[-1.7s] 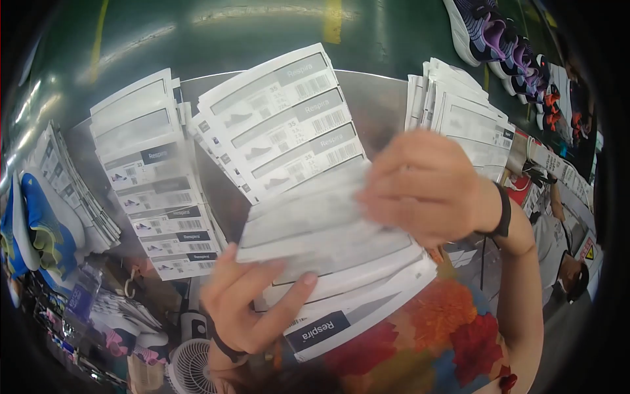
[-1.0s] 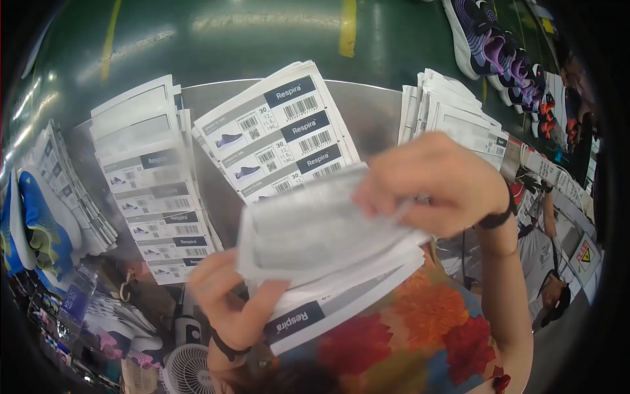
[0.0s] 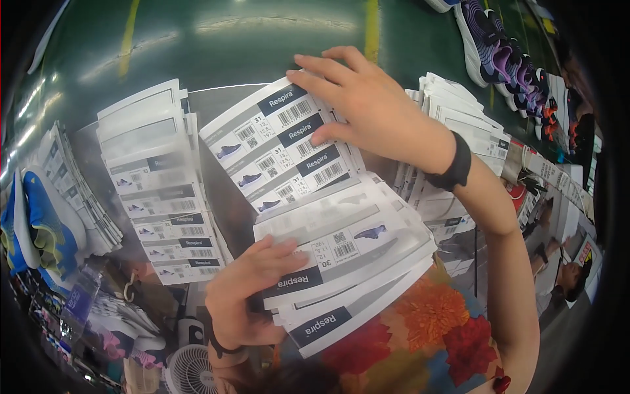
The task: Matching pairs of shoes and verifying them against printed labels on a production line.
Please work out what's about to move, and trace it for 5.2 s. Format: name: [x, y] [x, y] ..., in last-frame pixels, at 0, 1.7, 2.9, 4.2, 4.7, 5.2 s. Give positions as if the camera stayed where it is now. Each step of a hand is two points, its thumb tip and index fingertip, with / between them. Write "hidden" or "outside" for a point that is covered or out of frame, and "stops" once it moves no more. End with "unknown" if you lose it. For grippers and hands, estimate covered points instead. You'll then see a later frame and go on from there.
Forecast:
blue sneaker with lime lining: hidden hidden outside outside outside [399, 16]
blue sneaker with lime lining: hidden hidden [516, 13] [492, 12] [492, 14] [456, 18]
bunch of purple-shoe label sheets: [345, 251] [329, 245] [267, 151] stops
left hand: [302, 313]/[289, 280] [272, 261]/[269, 216] [229, 124]/[191, 34] unknown

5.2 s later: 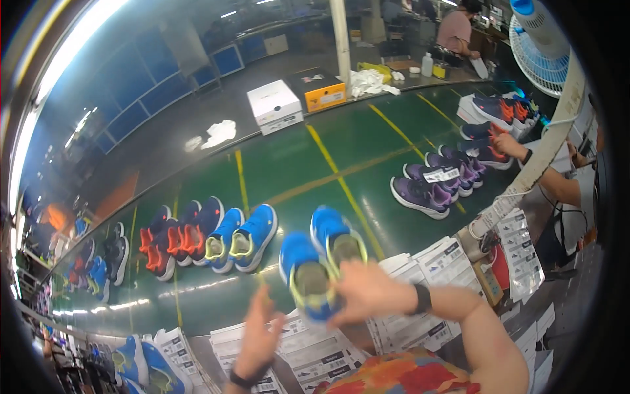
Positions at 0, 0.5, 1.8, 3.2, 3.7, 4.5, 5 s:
blue sneaker with lime lining: [307, 276] [306, 335] [305, 334] [310, 337] [310, 337] [312, 349] [307, 308]
blue sneaker with lime lining: [338, 244] [336, 310] [339, 310] [339, 310] [339, 310] [365, 354] [363, 314]
left hand: [284, 312]/[263, 287] [322, 359]/[309, 340] [322, 363]/[308, 338] outside [296, 367]/[283, 350] [303, 323]/[300, 325] [298, 337]/[282, 322]
right hand: [334, 323]/[337, 288] [353, 341]/[353, 328] outside outside [352, 327]/[340, 302] [320, 310]/[325, 314] [360, 331]/[362, 312]

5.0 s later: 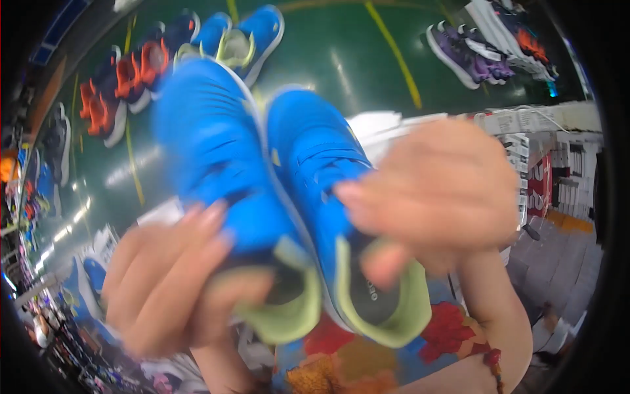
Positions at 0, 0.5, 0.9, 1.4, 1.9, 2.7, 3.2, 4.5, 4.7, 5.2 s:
blue sneaker with lime lining: [236, 197] [298, 125] [322, 53] [353, 52] stops
blue sneaker with lime lining: [340, 212] [370, 129] [375, 54] [398, 48] stops
blue sneaker with lime lining: [205, 39] [205, 39] [205, 39] [205, 39] [205, 39] [205, 39] [205, 39] [241, 240] [242, 250] [247, 251]
blue sneaker with lime lining: [251, 41] [251, 41] [251, 41] [251, 41] [251, 41] [251, 41] [251, 41] [298, 213] [307, 235] [318, 254]
blue-shoe label strip: hidden hidden hidden [440, 210] [440, 210] [442, 215] [465, 205] [419, 25] stops
left hand: [223, 266]/[189, 238] [283, 84]/[280, 58] [323, 62]/[293, 33] [401, 198]/[409, 178] [415, 201]/[442, 184] [411, 202]/[444, 177] [410, 223]/[435, 191] [263, 266]/[247, 256] [250, 251]/[239, 242] [242, 233]/[237, 231]
right hand: [343, 261]/[349, 220] [422, 140]/[378, 120] [376, 63]/[369, 55] [457, 203]/[460, 200] [448, 203]/[454, 197] [454, 216]/[459, 215] [501, 195]/[503, 190] [311, 251]/[302, 224] [285, 228]/[285, 216] [267, 222]/[273, 217]

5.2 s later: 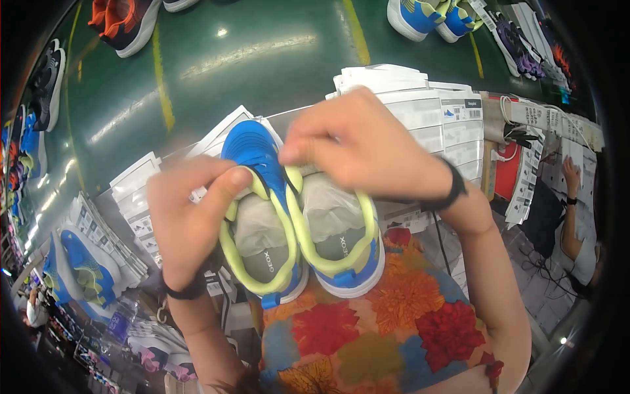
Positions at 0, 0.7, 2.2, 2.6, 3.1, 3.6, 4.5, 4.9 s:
blue sneaker with lime lining: [261, 212] [215, 269] [403, 3] stops
blue sneaker with lime lining: [335, 217] [414, 169] [453, 30] stops
bunch of blue-shoe label sheets: [459, 138] hidden [454, 174] [443, 179] [443, 181] [433, 177] [418, 177] [415, 174]
label sheet with two blue-shoe labels: hidden hidden hidden hidden hidden hidden [461, 162] [447, 158]
left hand: [249, 182]/[241, 179] [187, 270]/[100, 211] [448, 165]/[480, 162] [445, 168]/[456, 170] [442, 172]/[459, 176] [433, 173]/[451, 177] [421, 192]/[436, 196] [420, 188]/[430, 191]
right hand: [289, 170]/[296, 164] [456, 192]/[474, 94] [458, 232]/[471, 229] [460, 200]/[475, 199] [448, 242]/[469, 209] [442, 203]/[459, 197] [446, 217]/[457, 202] [443, 204]/[458, 203]

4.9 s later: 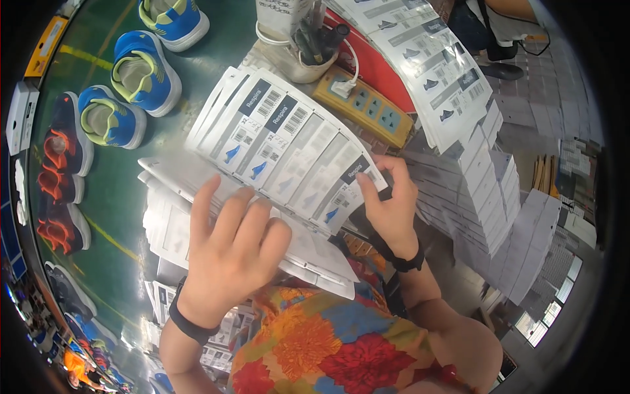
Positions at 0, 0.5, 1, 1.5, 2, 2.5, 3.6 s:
bunch of blue-shoe label sheets: [251, 225] [255, 244] [280, 211] [269, 233] [278, 214] [239, 270] [207, 271]
label sheet with two blue-shoe labels: [293, 153] [296, 156] [325, 161] [364, 151] [352, 154] [289, 179] [228, 220]
left hand: [266, 233]/[267, 236] [266, 261]/[268, 257] [299, 222]/[306, 215] [286, 250]/[289, 243] [282, 215]/[278, 193] [244, 289]/[243, 277] [306, 310]/[266, 224]
right hand: [359, 178]/[376, 160] [315, 228]/[316, 202] [404, 186]/[405, 178] [425, 181]/[426, 174] [404, 198]/[410, 193] [371, 212]/[359, 189] [331, 298]/[319, 278]

